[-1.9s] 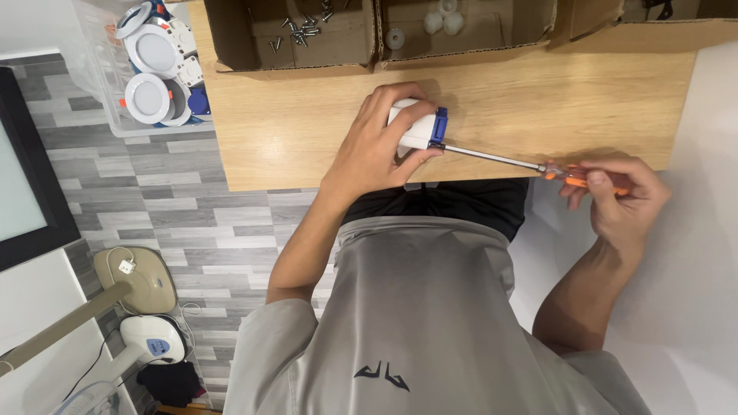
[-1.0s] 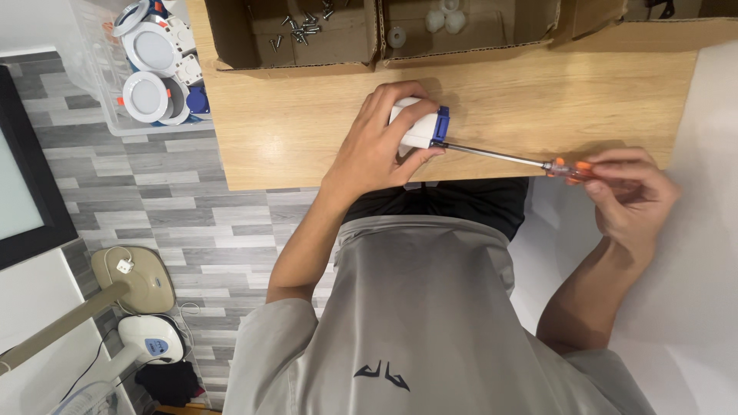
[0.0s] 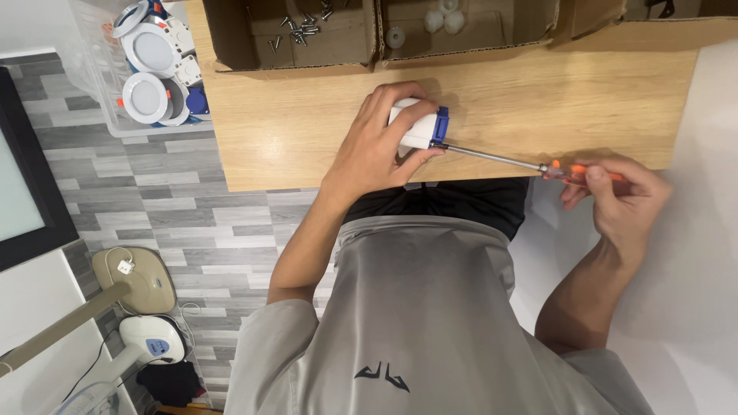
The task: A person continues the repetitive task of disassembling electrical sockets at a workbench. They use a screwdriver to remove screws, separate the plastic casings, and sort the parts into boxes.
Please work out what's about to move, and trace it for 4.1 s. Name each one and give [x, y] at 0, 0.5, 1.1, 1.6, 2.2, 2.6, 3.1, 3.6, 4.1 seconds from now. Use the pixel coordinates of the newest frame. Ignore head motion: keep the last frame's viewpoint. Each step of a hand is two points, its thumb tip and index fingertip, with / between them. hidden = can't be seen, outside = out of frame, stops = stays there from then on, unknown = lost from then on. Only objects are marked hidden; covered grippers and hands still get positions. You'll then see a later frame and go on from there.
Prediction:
orange-handled screwdriver: [543, 168] [545, 165] [546, 167] [550, 167] [550, 167] [548, 169] [547, 171] [553, 169] [565, 171]
left hand: [442, 147]/[433, 108] [442, 146]/[433, 107] [442, 145]/[433, 106] [442, 146]/[433, 107] [441, 144]/[433, 106] [442, 144]/[433, 107] [441, 145]/[433, 106] [442, 144]/[434, 105] [457, 153]/[450, 136]
right hand: [591, 164]/[581, 165] [604, 159]/[582, 154] [607, 170]/[591, 145] [578, 188]/[603, 173] [584, 188]/[603, 175] [586, 174]/[596, 165] [604, 162]/[586, 168] [580, 186]/[597, 195] [594, 189]/[610, 198]

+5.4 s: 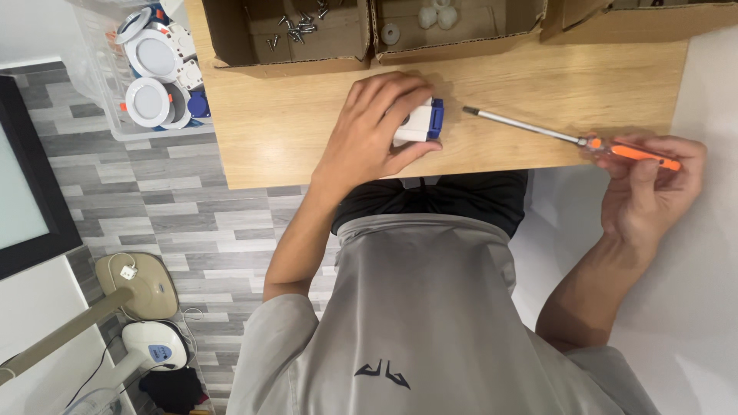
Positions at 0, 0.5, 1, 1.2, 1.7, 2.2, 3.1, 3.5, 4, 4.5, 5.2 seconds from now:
orange-handled screwdriver: [581, 142] [566, 156] [552, 157] [548, 157] [548, 156] [548, 156] [551, 157] [551, 158] [544, 163] stops
left hand: [443, 147]/[428, 92] [445, 156]/[429, 127] stops
right hand: [648, 158]/[650, 146] [649, 161]/[641, 153] [631, 161]/[625, 152] [625, 159]/[620, 152] [626, 158]/[617, 151] [639, 155]/[618, 149] [644, 155]/[622, 152] [642, 157]/[622, 152] [598, 157]/[594, 163] [581, 176]/[599, 158] [586, 170]/[604, 158]

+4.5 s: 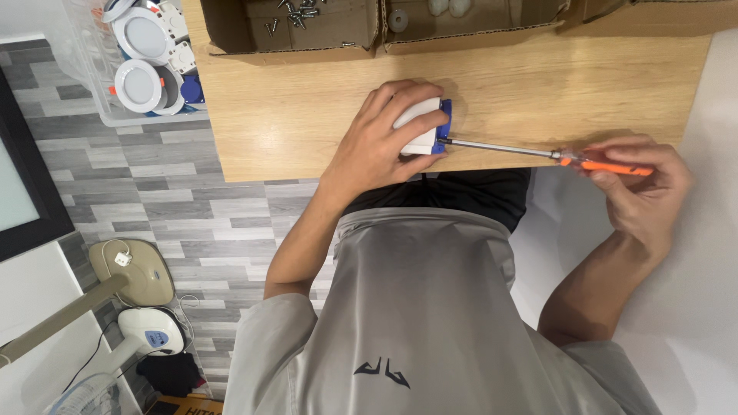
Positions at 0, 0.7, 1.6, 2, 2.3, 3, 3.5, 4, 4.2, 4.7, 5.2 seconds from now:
right hand: [592, 175]/[613, 155] [599, 168]/[618, 156] [618, 153]/[590, 147] [588, 176]/[612, 162] [609, 157]/[592, 151] [613, 144]/[596, 151] [590, 178]/[612, 162] [599, 167]/[603, 159] [593, 174]/[606, 161] [597, 166]/[606, 155] [614, 152]/[595, 154]

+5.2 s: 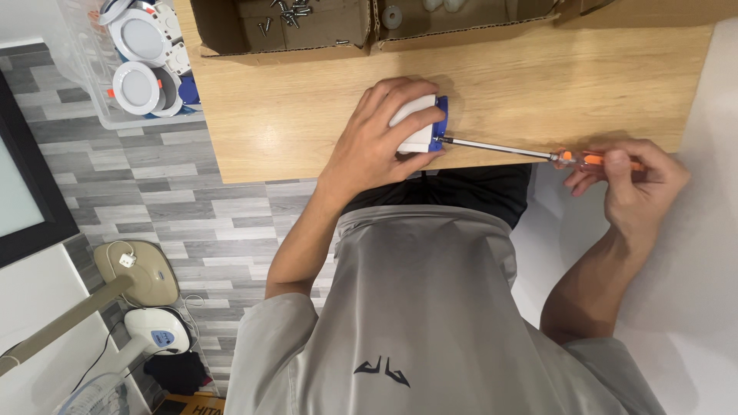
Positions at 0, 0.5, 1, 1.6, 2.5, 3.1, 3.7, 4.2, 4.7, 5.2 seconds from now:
orange-handled screwdriver: [552, 157] [557, 157] [556, 158] [555, 159] [565, 155] [581, 158] [597, 160] [598, 150] [589, 154] [577, 150]
left hand: [448, 143]/[439, 115] [449, 143]/[440, 117] [449, 143]/[440, 115] [451, 150]/[439, 115] [435, 141]/[440, 116] [441, 151]/[437, 138] [318, 50]/[306, 50] [452, 142]/[428, 92] [452, 142]/[432, 109] [450, 140]/[438, 115]
right hand: [613, 148]/[595, 150] [589, 174]/[610, 150] [590, 169]/[602, 154] [604, 162]/[612, 147] [593, 168]/[612, 176] [611, 172]/[635, 181] [626, 174]/[651, 189] [684, 151]/[679, 147] [677, 160]/[674, 153] [660, 160]/[660, 150]

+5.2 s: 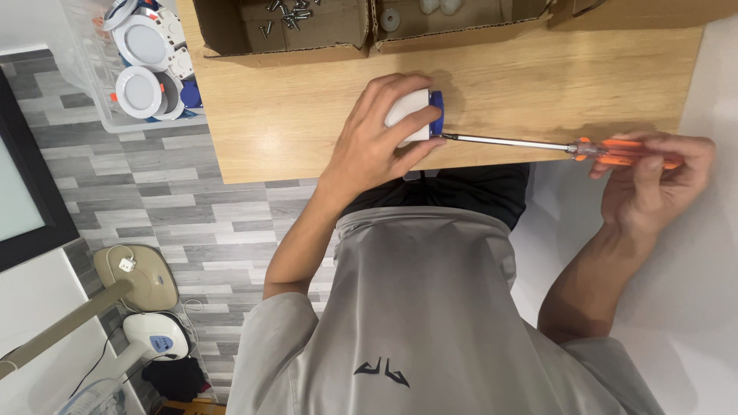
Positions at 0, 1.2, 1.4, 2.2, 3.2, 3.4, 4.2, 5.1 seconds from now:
orange-handled screwdriver: [572, 149] [550, 145] [550, 146] [548, 148] [547, 153] [550, 150] [551, 147] [546, 153]
left hand: [446, 138]/[434, 113] [433, 129]/[444, 113] [433, 128]/[445, 113] [432, 128]/[446, 113] stops
right hand: [654, 157]/[654, 148] [592, 160]/[615, 146] [584, 172]/[609, 154] [603, 164]/[603, 140] [590, 160]/[597, 147] [584, 169]/[608, 156] [596, 169]/[604, 140] [602, 142]/[588, 147]

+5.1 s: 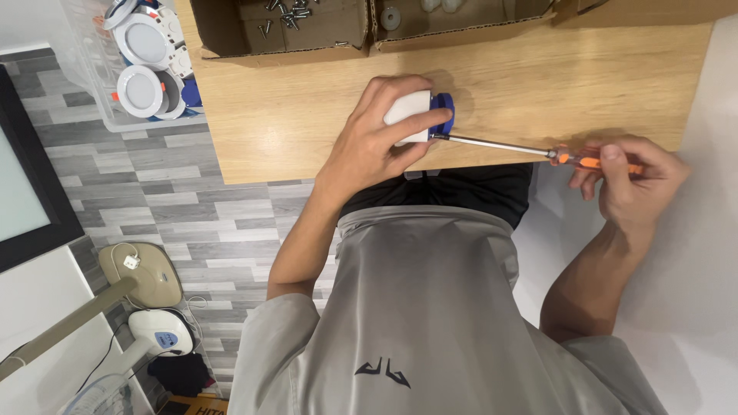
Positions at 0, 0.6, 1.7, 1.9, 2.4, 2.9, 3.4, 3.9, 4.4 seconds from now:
white and blue electrical socket: [419, 116] [418, 117] [419, 117] [419, 117] [419, 118] [420, 119] [420, 120] [424, 122] [425, 146]
orange-handled screwdriver: [550, 153] [550, 151] [553, 149] [554, 148] [550, 156] [556, 148] [551, 151] [564, 138] [569, 144]
left hand: [428, 128]/[448, 114] [428, 128]/[447, 114] [440, 137]/[448, 114] [434, 136]/[447, 114] [431, 134]/[449, 114] [430, 134]/[449, 117] [430, 136]/[449, 121] [434, 140]/[452, 123] [438, 159]/[455, 148]
right hand: [607, 142]/[593, 147] [612, 139]/[598, 140] [595, 154]/[612, 144] [589, 163]/[619, 147] [602, 143]/[598, 140] [586, 165]/[617, 151] [606, 143]/[609, 138] [623, 146]/[632, 132] [616, 162]/[644, 146]

